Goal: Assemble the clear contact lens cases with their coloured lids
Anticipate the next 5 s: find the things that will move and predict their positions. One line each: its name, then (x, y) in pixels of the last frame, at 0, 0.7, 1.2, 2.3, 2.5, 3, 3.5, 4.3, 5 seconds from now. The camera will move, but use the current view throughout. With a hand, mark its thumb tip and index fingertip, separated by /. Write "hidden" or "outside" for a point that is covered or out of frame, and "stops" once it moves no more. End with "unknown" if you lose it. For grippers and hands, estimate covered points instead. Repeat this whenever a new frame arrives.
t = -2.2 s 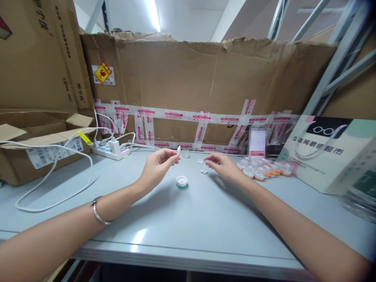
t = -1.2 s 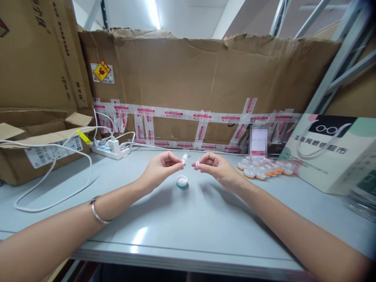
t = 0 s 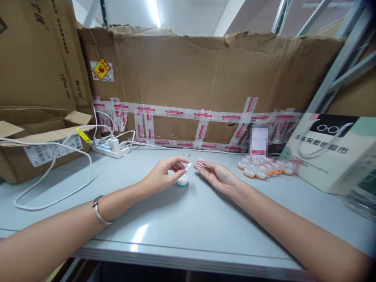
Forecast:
white lens holder stem: (187, 166) (187, 167) (186, 159) (196, 146) (200, 145) (195, 156) (193, 158) (194, 156) (195, 151)
white perforated lens basket cover: (200, 164) (192, 188) (192, 188) hidden hidden (186, 158) (188, 158) (190, 154) (194, 150)
left hand: (187, 170)/(191, 164) (187, 171)/(191, 165) (188, 165)/(185, 158) (196, 191)/(198, 190) (195, 186)/(197, 181) (189, 163)/(197, 154) (187, 163)/(198, 156) (190, 168)/(193, 150) (193, 157)/(191, 153)
right hand: (203, 164)/(201, 160) (201, 163)/(200, 160) (189, 165)/(186, 161) (201, 147)/(195, 151) (205, 143)/(199, 145) (199, 152)/(196, 159) (198, 153)/(195, 163) (195, 157)/(195, 162) (199, 157)/(199, 158)

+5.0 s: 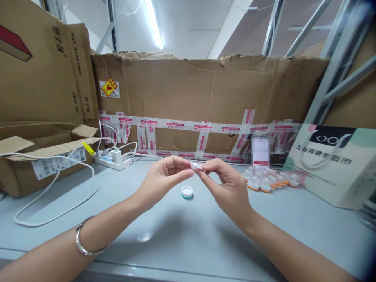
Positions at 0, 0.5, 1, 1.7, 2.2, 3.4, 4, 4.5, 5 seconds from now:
white lens holder stem: (196, 166) (187, 163) (180, 159) (186, 167) (188, 169) (186, 175) (186, 171) stops
white perforated lens basket cover: (194, 166) (187, 164) (179, 160) (185, 167) (188, 170) (185, 175) (185, 171) (188, 170) hidden
white perforated lens basket cover: hidden hidden (202, 172) (201, 173) (194, 169) (191, 176) (194, 169) (193, 168) (187, 169)
left hand: (194, 172)/(192, 167) (185, 162)/(187, 161) (178, 157)/(180, 157) (188, 168)/(187, 166) (191, 175)/(194, 167) (187, 179)/(198, 173) (189, 177)/(189, 169) (190, 175)/(195, 164) (185, 173)/(193, 164)
right hand: (200, 172)/(200, 173) (195, 178)/(195, 165) (204, 172)/(203, 166) (201, 174)/(200, 174) (193, 171)/(192, 168) (192, 174)/(188, 171) (193, 172)/(197, 167) (194, 173)/(196, 168) (191, 172)/(189, 165)

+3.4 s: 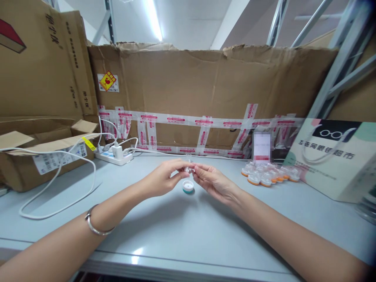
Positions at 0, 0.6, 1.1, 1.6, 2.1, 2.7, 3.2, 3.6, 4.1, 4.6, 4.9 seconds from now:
white lens holder stem: (187, 169) (188, 164) (191, 163) (188, 164) (186, 165) (196, 160) (188, 181) stops
white perforated lens basket cover: (192, 170) (196, 163) (195, 162) (189, 163) (188, 165) (198, 159) (188, 178) (188, 178) (187, 181) stops
left hand: (188, 173)/(200, 167) (191, 170)/(191, 162) (192, 168)/(197, 158) (187, 167)/(195, 158) (188, 167)/(192, 154) (184, 164)/(187, 154) (191, 195)/(187, 184) (191, 194)/(187, 186) (191, 193)/(187, 186) (192, 195)/(188, 188) (192, 194)/(189, 189)
right hand: (193, 168)/(190, 165) (195, 166)/(199, 161) (196, 166)/(198, 162) (193, 166)/(190, 159) (190, 168)/(189, 160) (203, 157)/(200, 152) (188, 177)/(185, 175) (189, 178)/(186, 178) (188, 180)/(185, 179) stops

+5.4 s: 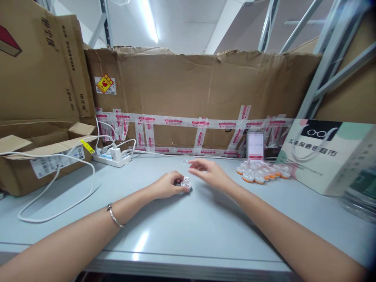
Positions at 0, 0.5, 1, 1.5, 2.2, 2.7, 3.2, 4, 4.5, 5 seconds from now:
teal and white lid: (186, 186) (185, 185) (184, 185) (183, 172) (192, 174) (191, 173) (190, 178) (192, 175) (194, 175) (194, 182)
clear lens case cup: (186, 159) (186, 159) (186, 159) (191, 159) (195, 159) (193, 162) (192, 168) (195, 163) (196, 163) (197, 170)
white lens holder stem: (186, 181) (185, 180) (185, 180) (183, 166) (194, 166) (193, 166) (192, 171) (193, 166) (194, 166) (196, 172)
white perforated lens basket cover: (186, 180) (185, 179) (185, 179) (183, 165) (194, 164) (193, 165) (192, 170) (193, 165) (194, 165) (196, 171)
left hand: (190, 190)/(185, 186) (188, 188)/(183, 188) (189, 191)/(182, 186) (189, 176)/(189, 172) (194, 176)/(194, 169) (194, 173)/(192, 170) (196, 179)/(191, 175) (188, 170)/(197, 172) (191, 170)/(200, 169) (191, 178)/(200, 180)
right hand: (190, 170)/(188, 164) (190, 155)/(191, 152) (185, 162)/(183, 154) (192, 158)/(192, 154) (200, 160)/(199, 155) (198, 164)/(196, 158) (198, 172)/(197, 166) (201, 160)/(195, 157) (201, 164)/(201, 161) (202, 171)/(202, 167)

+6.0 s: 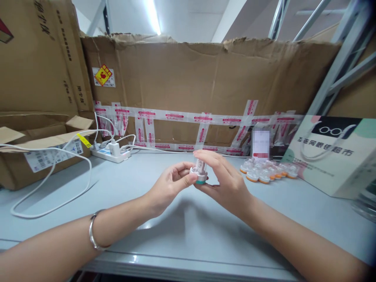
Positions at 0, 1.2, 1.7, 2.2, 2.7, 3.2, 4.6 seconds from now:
teal and white lid: (199, 178) (197, 175) (193, 179) (194, 183) (197, 180) (193, 176) (198, 195)
clear lens case cup: (200, 164) (199, 162) (201, 171) (197, 171) (198, 167) (197, 166) (201, 179)
white lens holder stem: (200, 167) (199, 165) (198, 170) (197, 174) (198, 170) (195, 168) (201, 181)
white perforated lens basket cover: (200, 166) (199, 164) (198, 169) (197, 174) (198, 169) (196, 167) (201, 180)
left hand: (198, 173)/(202, 170) (195, 170)/(201, 167) (201, 182)/(208, 181) (194, 178)/(203, 178) (195, 175)/(205, 177) (196, 173)/(202, 173) (196, 197)/(209, 167)
right hand: (197, 176)/(192, 157) (194, 182)/(194, 148) (193, 173)/(197, 174) (199, 168)/(191, 167) (203, 163)/(200, 161) (201, 159)/(198, 161) (195, 192)/(197, 169)

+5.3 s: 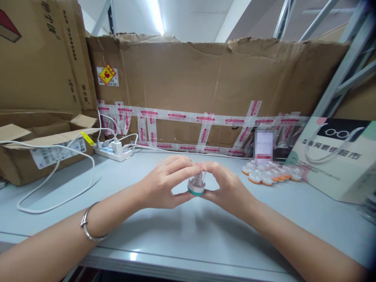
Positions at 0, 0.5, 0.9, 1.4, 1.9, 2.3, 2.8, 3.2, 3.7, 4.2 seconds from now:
teal and white lid: (196, 190) (193, 171) (193, 176) (195, 178) (190, 180) (190, 175) (193, 175) (190, 178) (190, 177) (194, 170)
clear lens case cup: (198, 177) (191, 159) (193, 164) (191, 167) (189, 168) (189, 165) (191, 164) (191, 164) (190, 164) (193, 158)
white lens holder stem: (198, 179) (191, 161) (194, 165) (192, 168) (190, 167) (189, 166) (192, 166) (191, 166) (190, 165) (193, 159)
white perforated lens basket cover: (198, 179) (191, 160) (194, 165) (192, 167) (190, 166) (189, 165) (192, 165) (191, 164) (190, 164) (193, 159)
left hand: (194, 191)/(210, 171) (192, 175)/(193, 154) (190, 167)/(196, 147) (189, 167)/(192, 159) (195, 168)/(195, 163) (186, 156)/(193, 151) (192, 164)/(191, 159) (188, 161)/(193, 157) (189, 159)/(190, 156) (195, 168)/(194, 161)
right hand: (195, 188)/(196, 173) (195, 176)/(194, 157) (196, 173)/(188, 171) (193, 175)/(187, 173) (190, 174)/(183, 174) (188, 172)/(183, 173) (193, 172)/(186, 171) (195, 171)/(186, 173) (196, 172)/(185, 171) (200, 164)/(193, 165)

